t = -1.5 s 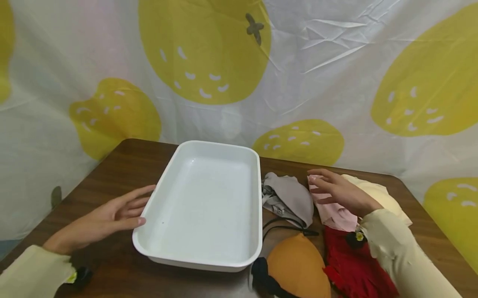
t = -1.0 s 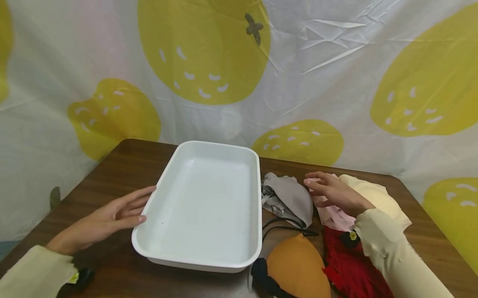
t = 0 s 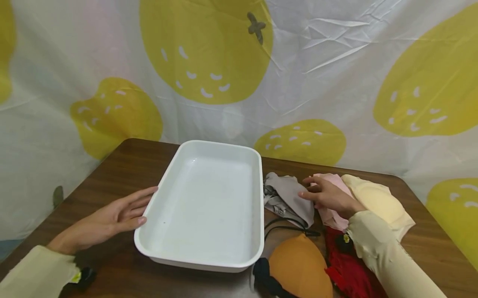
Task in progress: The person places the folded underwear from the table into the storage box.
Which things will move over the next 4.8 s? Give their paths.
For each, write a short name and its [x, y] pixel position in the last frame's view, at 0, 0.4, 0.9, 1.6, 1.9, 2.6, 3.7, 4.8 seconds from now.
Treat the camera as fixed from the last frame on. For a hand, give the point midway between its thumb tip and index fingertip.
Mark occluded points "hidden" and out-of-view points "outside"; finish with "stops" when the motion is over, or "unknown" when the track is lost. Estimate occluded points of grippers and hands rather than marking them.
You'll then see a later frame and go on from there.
gray folded bra: [290, 197] [290, 197] [290, 197] [289, 198] [289, 197] [290, 194] [297, 175] [249, 172]
right hand: [298, 185] [296, 189] [293, 191] [294, 187] [293, 187] [291, 183] [301, 165] [257, 163]

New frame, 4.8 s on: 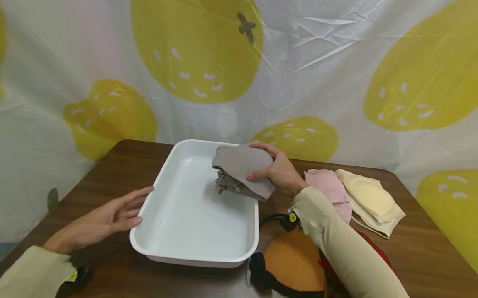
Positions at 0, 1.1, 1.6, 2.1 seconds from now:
gray folded bra: [243, 170] [218, 179] [216, 182] [211, 183]
right hand: [251, 161] [226, 169] [227, 173] [223, 175]

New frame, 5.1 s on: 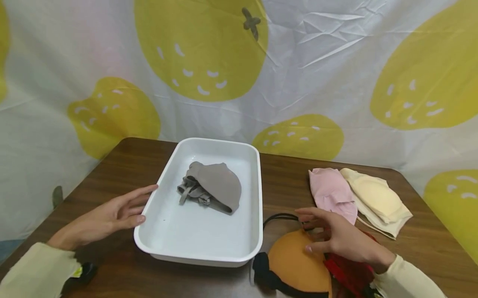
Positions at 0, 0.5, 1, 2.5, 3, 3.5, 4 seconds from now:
orange bra with black straps: [296, 262] [296, 262] [296, 262] [296, 256] [302, 243] [301, 231] [299, 218]
right hand: [298, 223] [300, 243] [302, 250] [291, 245] [300, 231] [299, 216] [296, 205]

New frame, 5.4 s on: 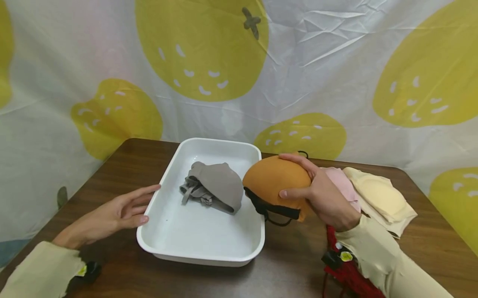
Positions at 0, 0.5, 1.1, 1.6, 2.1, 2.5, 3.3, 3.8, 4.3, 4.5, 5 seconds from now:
orange bra with black straps: [277, 185] [258, 180] [236, 169] [226, 167] [219, 171] [215, 171] [216, 180] [221, 179] stops
right hand: [279, 173] [260, 167] [242, 157] [233, 155] [225, 159] [221, 159] [228, 168] [234, 169] [241, 167] [248, 165] [263, 168]

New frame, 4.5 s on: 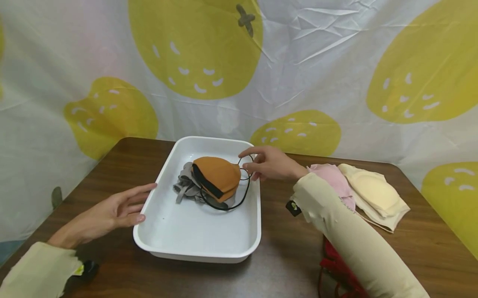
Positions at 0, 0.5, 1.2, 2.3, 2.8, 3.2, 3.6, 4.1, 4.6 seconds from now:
right hand: [244, 163] [259, 166] [279, 170] [305, 172] [313, 173] [318, 172] [321, 170] [324, 173] [324, 177]

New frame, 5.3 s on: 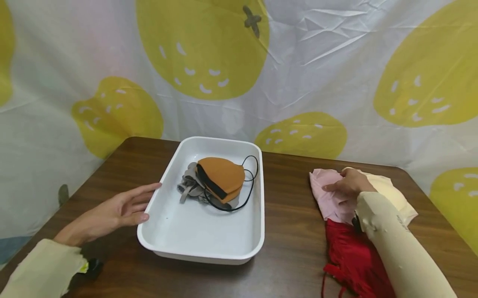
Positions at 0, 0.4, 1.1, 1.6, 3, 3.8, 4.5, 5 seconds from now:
pink folded bra: [334, 196] [334, 195] [334, 191] [330, 187] [307, 181] [293, 181] [277, 177] [266, 177]
right hand: [329, 180] [326, 175] [325, 169] [320, 165] [298, 158] [284, 158] [270, 156] [259, 156]

